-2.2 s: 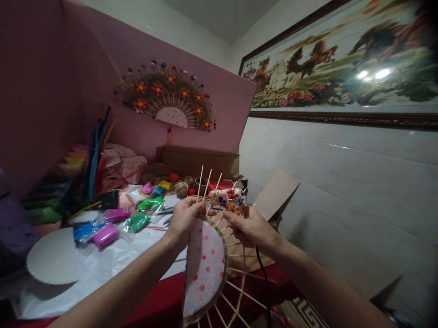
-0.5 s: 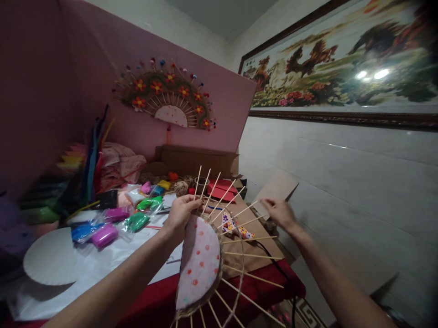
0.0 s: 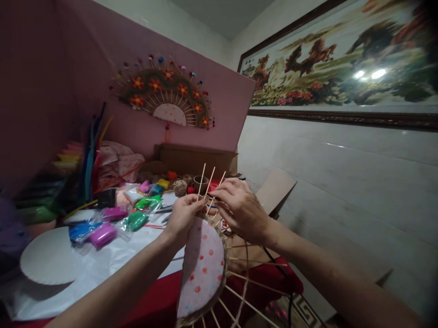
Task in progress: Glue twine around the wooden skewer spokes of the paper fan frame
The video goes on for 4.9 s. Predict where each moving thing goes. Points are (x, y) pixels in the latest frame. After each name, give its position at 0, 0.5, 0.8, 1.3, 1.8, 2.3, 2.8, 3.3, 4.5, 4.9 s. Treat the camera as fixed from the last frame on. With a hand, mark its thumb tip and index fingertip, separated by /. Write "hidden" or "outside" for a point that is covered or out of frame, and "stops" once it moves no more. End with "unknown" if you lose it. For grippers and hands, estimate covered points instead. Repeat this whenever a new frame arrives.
right hand: (215, 205)/(209, 197) (212, 198)/(212, 199) (211, 197)/(213, 198) (212, 199)/(213, 198) (210, 199)/(213, 199) (214, 200)/(211, 202) (214, 202)/(210, 203) (217, 200)/(210, 201) stops

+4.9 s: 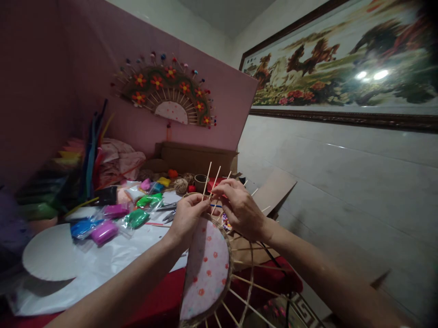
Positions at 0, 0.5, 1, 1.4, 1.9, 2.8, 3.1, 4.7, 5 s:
coil of jute twine: hidden hidden hidden hidden hidden hidden hidden (200, 236) (192, 253)
left hand: (217, 199)/(215, 203) (217, 201)/(214, 204) (217, 200)/(214, 201) (215, 199)/(213, 201) (214, 200)/(210, 197) (211, 199)/(205, 198) (211, 199)/(205, 198) unknown
right hand: (222, 201)/(211, 195) (224, 200)/(213, 192) (221, 202)/(211, 192) (224, 198)/(213, 187) (217, 199)/(207, 188) (224, 198)/(214, 188) (225, 198)/(215, 188) (212, 257)/(205, 253) (194, 256)/(187, 239)

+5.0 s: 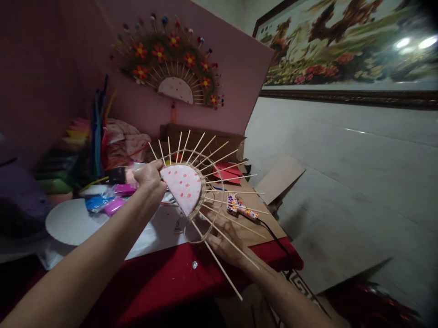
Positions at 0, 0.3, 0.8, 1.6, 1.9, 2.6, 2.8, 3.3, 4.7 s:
paper fan frame with wooden skewer spokes: hidden (197, 190) (210, 186) (202, 164) (195, 162) (182, 154) (178, 154) (176, 160) (181, 174)
coil of jute twine: (196, 230) (193, 234) (200, 216) (206, 212) (206, 215) (208, 215) (209, 217) (210, 222) (214, 222)
right hand: (199, 232)/(192, 217) (187, 235)/(188, 216) (212, 212)/(201, 217) (212, 181)/(206, 178) (210, 184)/(204, 190) (214, 188)/(212, 193) (222, 197)/(221, 204) (236, 220)/(234, 230) (217, 163)/(216, 158)

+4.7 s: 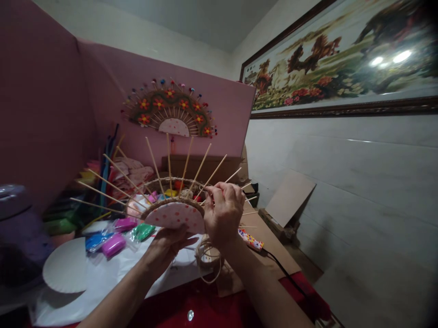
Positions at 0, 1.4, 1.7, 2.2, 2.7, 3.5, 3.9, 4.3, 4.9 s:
paper fan frame with wooden skewer spokes: (174, 207) (176, 209) (177, 208) (181, 212) (182, 213) (184, 214) (183, 214) (181, 207) (176, 205)
left hand: (188, 226)/(193, 225) (190, 228)/(194, 225) (192, 228)/(196, 226) (197, 231)/(201, 227) (197, 232)/(202, 227) (201, 238)/(205, 232) (200, 237)/(204, 231) (192, 227)/(197, 225) (189, 224)/(192, 221)
right hand: (207, 193)/(207, 189) (207, 197)/(204, 186) (208, 197)/(203, 186) (202, 193)/(198, 180) (202, 193)/(197, 182) (196, 194)/(189, 180) (198, 198)/(190, 185) (220, 196)/(217, 190) (221, 210)/(219, 199)

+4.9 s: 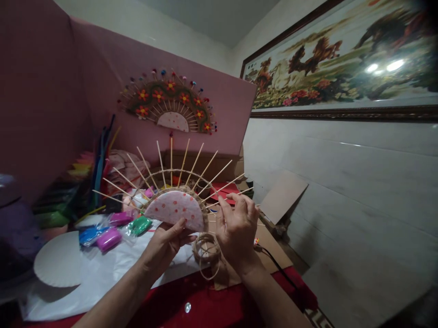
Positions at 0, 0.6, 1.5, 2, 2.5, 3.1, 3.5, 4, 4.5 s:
floral patterned hot glue gun: (256, 241) (256, 241) (256, 241) (256, 241) (256, 241) (256, 241) (256, 241) (233, 228) (249, 216)
left hand: (188, 220)/(191, 217) (188, 219)/(189, 216) (189, 220)/(190, 219) (189, 221)/(191, 220) (190, 222)/(191, 217) (191, 226)/(194, 221) (189, 228)/(186, 222) (185, 223)/(182, 220) (177, 220)/(173, 216)
right hand: (221, 206)/(218, 196) (225, 214)/(222, 202) (225, 207)/(225, 208) (225, 206)/(225, 208) (225, 203)/(226, 204) (210, 196)/(208, 183) (222, 205)/(222, 201) (242, 226)/(240, 221) (253, 221)/(249, 214)

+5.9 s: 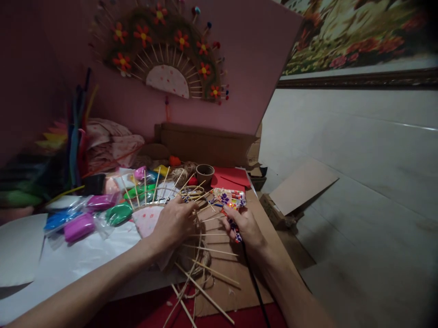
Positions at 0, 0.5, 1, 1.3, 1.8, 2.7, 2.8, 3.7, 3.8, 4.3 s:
floral patterned hot glue gun: (229, 200) (223, 210) (220, 213) stops
right hand: (225, 205)/(226, 219) (216, 218)/(222, 232) (211, 224)/(220, 235) stops

